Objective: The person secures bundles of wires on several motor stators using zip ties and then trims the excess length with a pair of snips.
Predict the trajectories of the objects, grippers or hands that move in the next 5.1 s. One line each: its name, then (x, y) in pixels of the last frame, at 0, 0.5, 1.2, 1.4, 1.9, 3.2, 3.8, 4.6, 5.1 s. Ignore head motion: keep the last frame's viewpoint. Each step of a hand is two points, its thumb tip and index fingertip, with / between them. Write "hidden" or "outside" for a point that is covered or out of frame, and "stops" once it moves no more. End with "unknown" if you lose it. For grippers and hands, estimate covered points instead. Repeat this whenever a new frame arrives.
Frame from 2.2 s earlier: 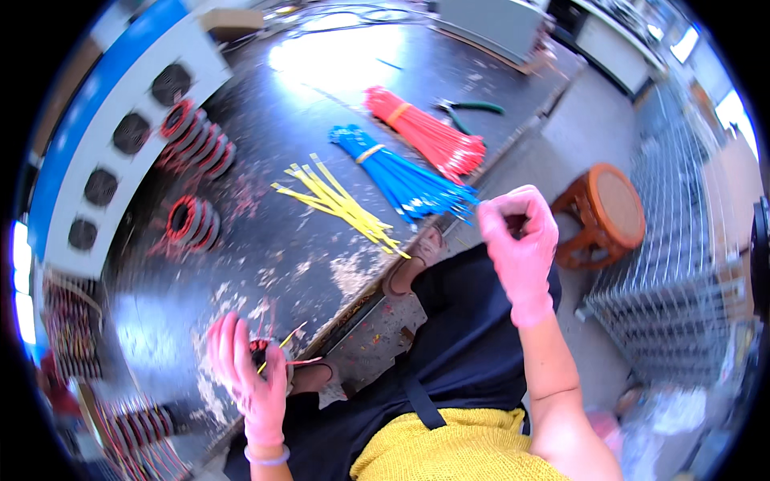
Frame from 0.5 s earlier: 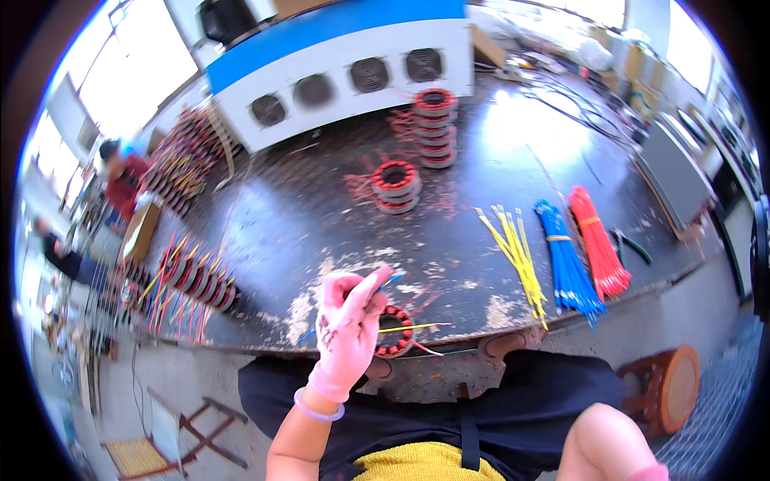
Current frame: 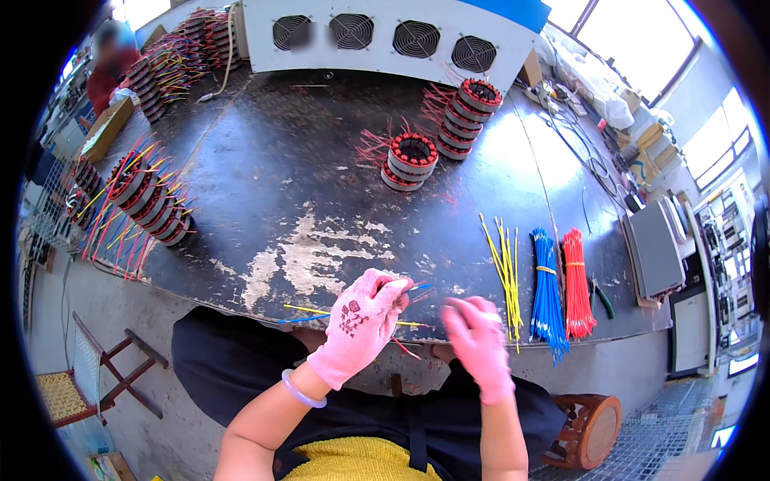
single blue wire: (355, 307) (356, 309) (335, 303) (342, 308) stops
left hand: (398, 304)/(409, 285) (398, 303)/(405, 290) (397, 319)/(400, 308) (403, 325)/(405, 310) (404, 326)/(404, 314) (407, 328)/(403, 318) (402, 329)/(404, 318) stops
right hand: (447, 314)/(449, 301) (407, 318)/(407, 311) (417, 321)/(419, 312) (419, 317)/(419, 308) (424, 324)/(432, 293) (414, 326)/(415, 319) (414, 322)/(418, 323) (428, 347)/(443, 338) (420, 323)/(428, 315)

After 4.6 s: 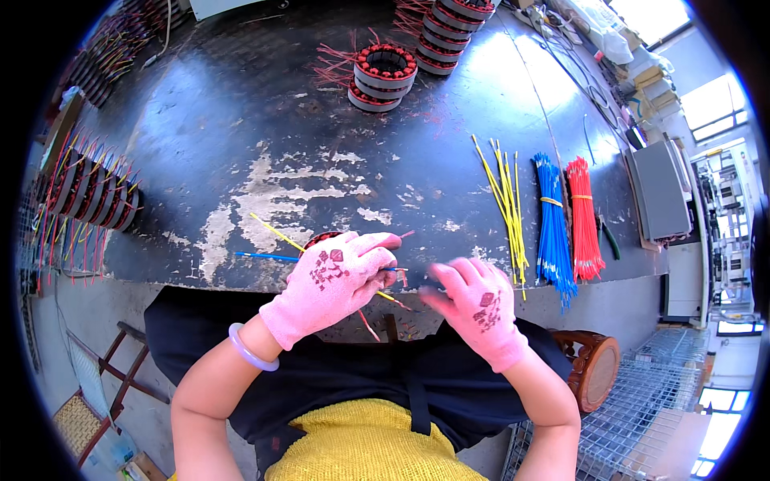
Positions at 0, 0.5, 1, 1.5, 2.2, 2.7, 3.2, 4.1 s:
motor stator ring with red windings: (330, 253) (330, 253) (330, 253) (330, 253) (330, 253) (348, 271) (338, 271) (336, 272)
left hand: (387, 279)/(386, 266) (385, 282)/(386, 270) (387, 281)/(388, 269) (389, 280)/(390, 269) (394, 280)/(387, 268) (361, 252)/(375, 229) (353, 254)/(365, 232) (350, 252)/(362, 230)
right hand: (421, 297)/(438, 285) (410, 271)/(419, 261) (411, 282)/(413, 269) (417, 284)/(415, 272) (413, 287)/(402, 269) (408, 283)/(380, 265) (598, 276)/(601, 281) (593, 272)/(595, 276)

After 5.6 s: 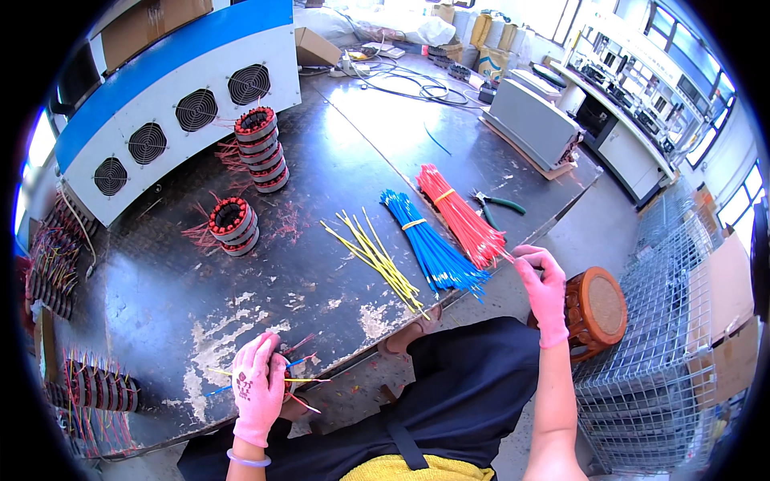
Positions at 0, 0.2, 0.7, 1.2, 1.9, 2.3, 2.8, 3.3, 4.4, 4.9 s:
motor stator ring with red windings: (272, 375) (266, 375) (248, 373) stops
single red wire: (472, 222) (371, 330) (256, 387) (239, 374) (252, 376) (249, 376) (253, 378) (262, 376) stops
left hand: (277, 360)/(272, 339) (355, 369)/(324, 325) (309, 384)/(310, 356) (266, 356)/(260, 334) (283, 351)/(279, 343) (288, 357)/(286, 349) (294, 357)/(291, 346) (305, 359)/(299, 353) stops
right hand: (514, 264)/(516, 264) (423, 345)/(429, 329) (338, 382)/(330, 365) (330, 339)/(339, 337) (306, 351)/(303, 345) (308, 346)/(304, 337) (302, 341)/(300, 335) (320, 352)/(303, 327) (313, 348)/(317, 360) (310, 350)/(314, 347)

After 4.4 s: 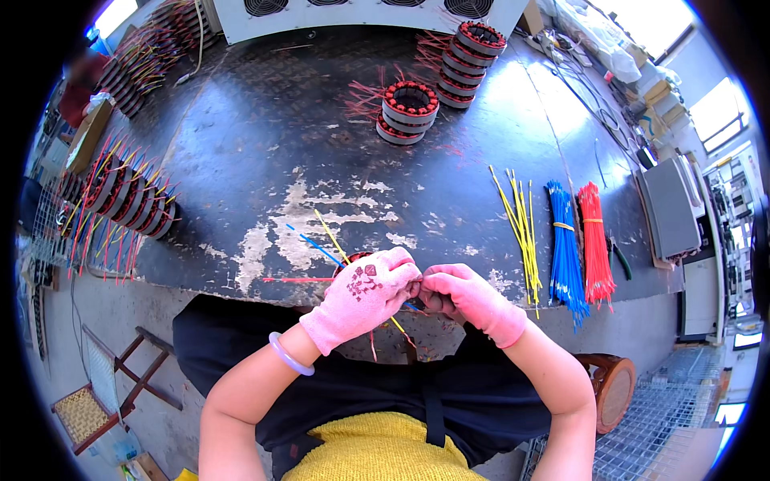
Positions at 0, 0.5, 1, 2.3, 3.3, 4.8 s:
motor stator ring with red windings: (363, 272) (363, 272) (363, 272) (363, 272) (363, 272) (358, 292)
single red wire: (343, 280) (344, 281) (341, 282) (342, 282) (341, 285) (333, 262)
left hand: (405, 289)/(412, 283) (405, 290)/(414, 283) (406, 291)/(412, 285) (409, 296)/(413, 289) (404, 302)/(409, 294) (349, 331)/(389, 270)
right hand: (425, 282)/(418, 296) (420, 282)/(421, 280) (426, 284)/(417, 300) (430, 295)/(434, 291) (431, 306)/(429, 307) (461, 284)/(456, 254)

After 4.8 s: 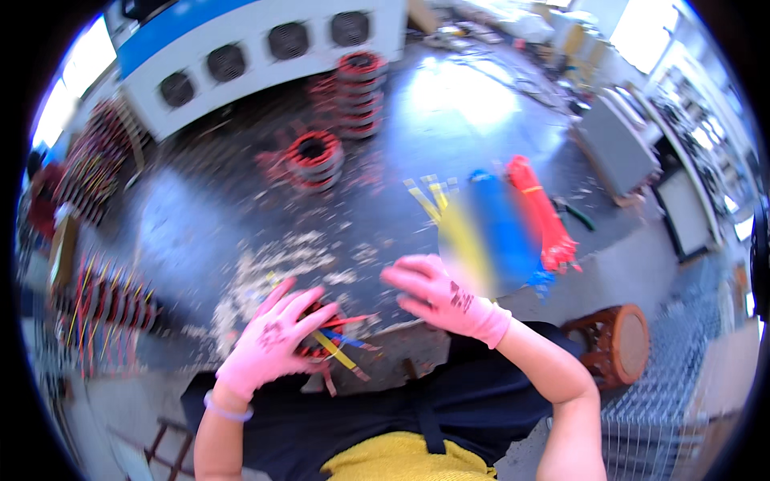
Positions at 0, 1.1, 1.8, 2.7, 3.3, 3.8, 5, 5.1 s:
motor stator ring with red windings: (308, 333) (311, 313) (303, 309) (305, 307) (302, 302) (303, 304) (296, 300) (297, 300)
green-handled snips: (570, 213) hidden (387, 321) (382, 314) (389, 311) (385, 311) (376, 312) (373, 311)
left hand: (322, 368)/(336, 307) (313, 350)/(305, 279) (304, 343)/(308, 276) (303, 341)/(308, 275) (310, 335)/(291, 268) (309, 338)/(299, 271) (312, 333)/(287, 267) (311, 333)/(287, 268)
right hand: (406, 299)/(390, 274) (602, 223)/(581, 218) (391, 328)/(381, 341) (387, 320)/(378, 335) (395, 313)/(384, 332) (387, 313)/(382, 333) (382, 311)/(375, 336) (378, 306)/(369, 333)

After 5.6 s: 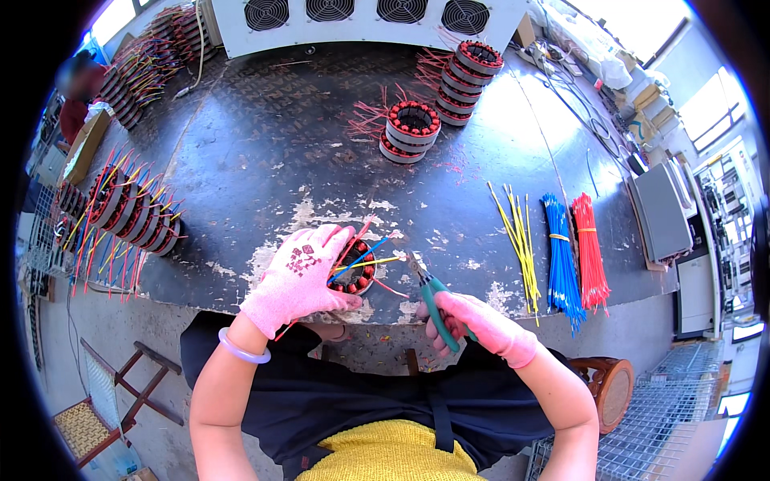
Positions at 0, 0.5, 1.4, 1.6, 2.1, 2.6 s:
motor stator ring with red windings: (346, 266) (339, 262) (341, 261) (335, 257) (323, 257) (323, 256)
green-handled snips: (434, 296) (432, 303) (435, 288) (471, 237) (560, 234) hidden
left hand: (357, 303)/(349, 230) (365, 290)/(324, 228) (364, 290)/(327, 231) (354, 288)/(323, 225) (337, 287)/(314, 224) (341, 286)/(310, 224)
right hand: (437, 293)/(420, 315) (442, 296)/(418, 323) (435, 286)/(430, 306) (465, 266)/(487, 239) (551, 252)/(567, 219) (605, 250)/(612, 232)

